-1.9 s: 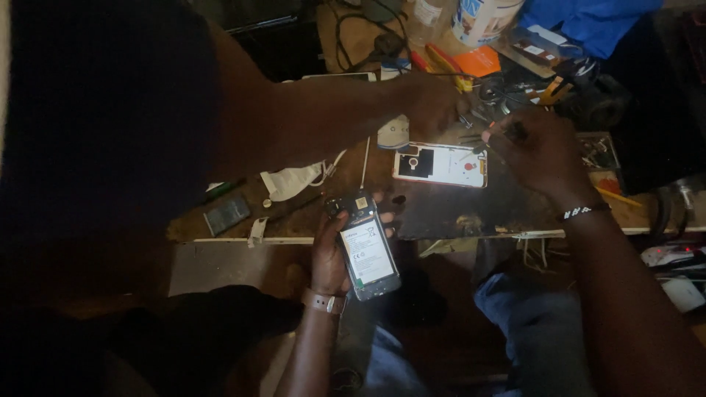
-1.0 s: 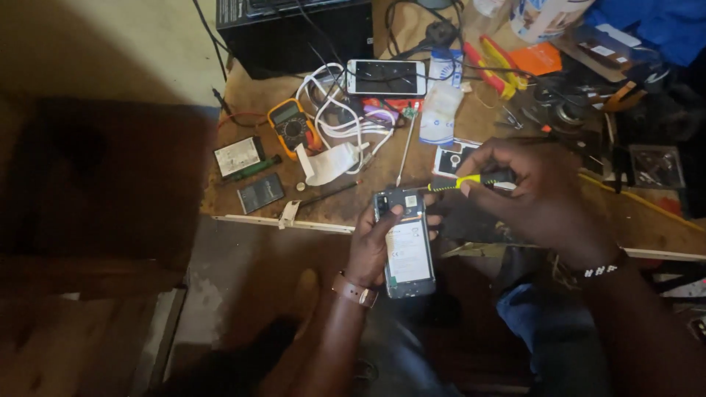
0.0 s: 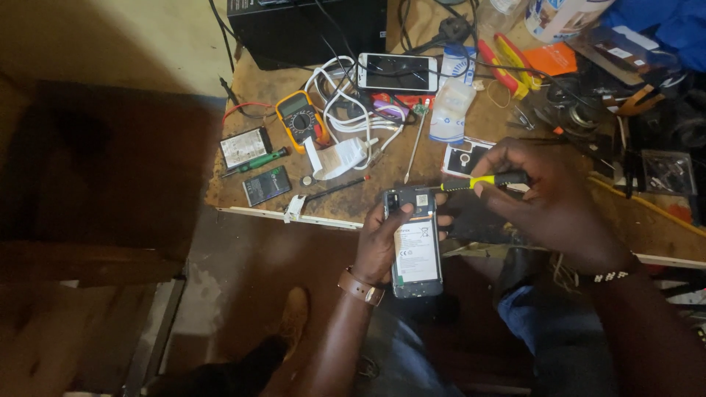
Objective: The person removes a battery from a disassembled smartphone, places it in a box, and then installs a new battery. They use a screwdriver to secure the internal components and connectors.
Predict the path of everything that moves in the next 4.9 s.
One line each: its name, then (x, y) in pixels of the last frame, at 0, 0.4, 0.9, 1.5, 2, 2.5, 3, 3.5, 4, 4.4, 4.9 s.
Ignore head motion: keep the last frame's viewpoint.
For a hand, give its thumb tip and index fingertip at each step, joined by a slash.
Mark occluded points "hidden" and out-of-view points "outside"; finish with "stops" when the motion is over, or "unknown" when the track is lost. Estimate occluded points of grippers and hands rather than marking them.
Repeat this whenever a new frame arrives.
yellow and black screwdriver: (475, 182) (480, 182) (474, 185) (469, 187) (468, 187) (467, 189) (456, 200) (449, 196) (454, 197) (450, 197) (448, 197)
right hand: (481, 187)/(478, 180) (482, 186)/(483, 180) (477, 187)/(475, 181) (480, 201)/(471, 184) (483, 201)/(472, 187) (477, 207)/(469, 189) (459, 220)/(447, 200) (447, 191)/(446, 177) (445, 213)/(440, 175) (444, 211)/(435, 177) (447, 214)/(429, 172)

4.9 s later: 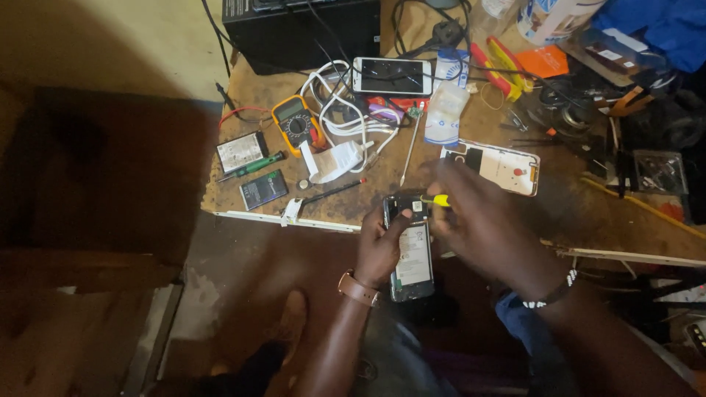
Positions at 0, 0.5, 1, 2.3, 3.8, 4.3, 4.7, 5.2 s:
yellow and black screwdriver: (441, 201) (448, 195) (555, 147) (554, 157) (480, 183) (480, 184) (480, 186) (459, 204)
left hand: (409, 210)/(415, 198) (408, 210)/(413, 197) (409, 211)/(414, 203) (410, 211)/(414, 201) (414, 218)/(416, 210) stops
right hand: (441, 217)/(422, 175) (432, 198)/(437, 184) (566, 133)/(588, 163) (566, 146)/(566, 156) (493, 184)/(489, 175) (494, 193)/(487, 182) (496, 195)/(486, 183) (472, 217)/(462, 205)

